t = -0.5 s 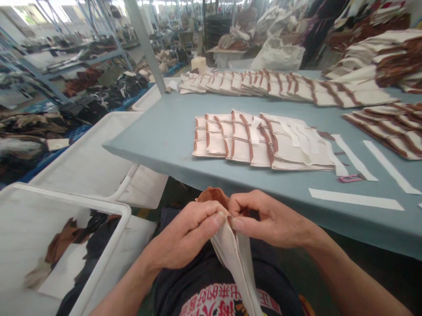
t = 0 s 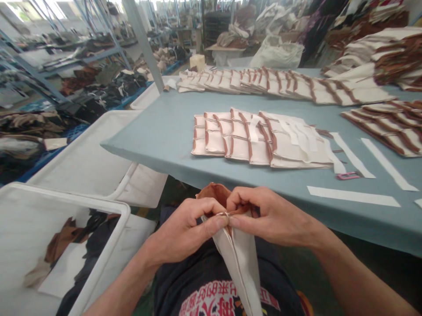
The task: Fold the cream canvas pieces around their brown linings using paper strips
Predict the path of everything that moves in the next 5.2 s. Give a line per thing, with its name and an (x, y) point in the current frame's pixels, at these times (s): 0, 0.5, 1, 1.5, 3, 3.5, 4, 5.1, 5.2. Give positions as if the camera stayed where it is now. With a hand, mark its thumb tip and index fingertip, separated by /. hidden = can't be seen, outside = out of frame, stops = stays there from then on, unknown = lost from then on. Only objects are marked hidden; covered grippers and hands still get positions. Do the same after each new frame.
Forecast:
cream canvas pouch with brown lining: (233, 244) (226, 233) (220, 234) (212, 235) hidden hidden (210, 199) (210, 256) (211, 251)
white paper strip: (254, 128) (254, 128) (254, 128) (254, 128) (253, 124) (248, 116) (235, 129) (228, 230) (233, 229)
left hand: (228, 218)/(223, 232) (219, 213)/(218, 223) (211, 213)/(206, 227) (207, 206)/(195, 225) unknown
right hand: (228, 219)/(235, 222) (226, 211)/(227, 221) (220, 221)/(228, 224) (214, 212)/(220, 214) (255, 113)/(260, 115) (248, 108)/(250, 112) (232, 127)/(234, 134) (217, 208)/(235, 216) (222, 202)/(232, 221)

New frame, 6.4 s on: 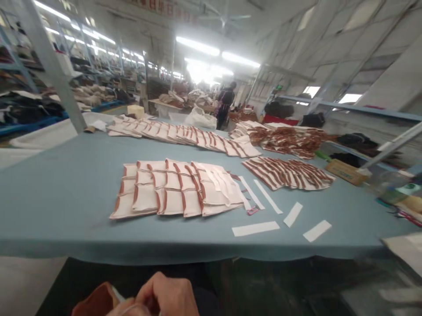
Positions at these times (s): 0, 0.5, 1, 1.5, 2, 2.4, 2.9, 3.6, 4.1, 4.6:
cream canvas pouch with brown lining: (105, 303) outside outside outside outside outside outside outside outside outside

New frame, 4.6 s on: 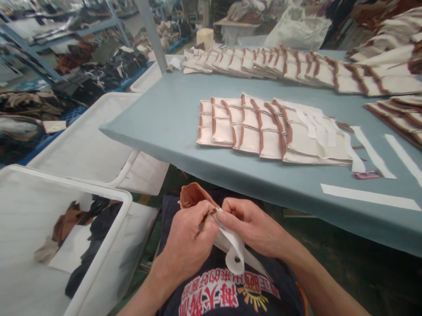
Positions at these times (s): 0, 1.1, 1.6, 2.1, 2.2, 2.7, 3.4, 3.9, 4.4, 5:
cream canvas pouch with brown lining: (218, 228) (216, 258) (216, 262) (210, 258) (210, 259) (207, 259) (222, 258) (225, 254) (222, 255) (181, 228)
white paper strip: (235, 248) (236, 284) (232, 290) (221, 278) (220, 280) (224, 291) (227, 293) (216, 287) (236, 309) hidden
left hand: (210, 216)/(211, 231) (205, 230)/(219, 244) (203, 231)/(219, 244) (206, 234)/(223, 228) (203, 235)/(220, 232) (212, 233)/(201, 252) (233, 235)/(202, 251) (217, 229)/(206, 244) (226, 274)/(200, 281) (178, 218)/(155, 242)
right hand: (213, 214)/(229, 227) (217, 234)/(213, 214) (219, 233)/(237, 239) (215, 224)/(227, 231) (214, 230)/(226, 234) (221, 235)/(223, 252) (226, 233)/(231, 245) (238, 235)/(239, 246) (228, 243)/(246, 236) (207, 199)/(212, 200)

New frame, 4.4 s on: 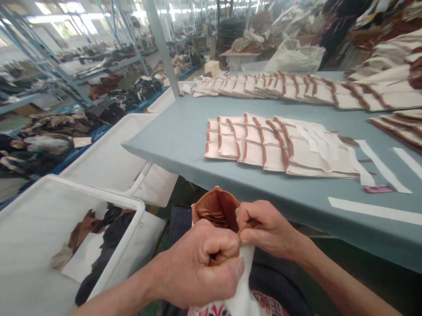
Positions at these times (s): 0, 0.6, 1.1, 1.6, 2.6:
cream canvas pouch with brown lining: (228, 250) (193, 228) hidden hidden hidden
cream canvas pouch with brown lining: (213, 139) (213, 139) (213, 139) (213, 139) (186, 132)
left hand: (231, 265)/(209, 265) (191, 219)/(171, 240) unknown
right hand: (232, 240)/(250, 239) (215, 206)/(220, 208) (252, 177)/(254, 190) (239, 181)/(244, 192) (245, 156)/(242, 155)

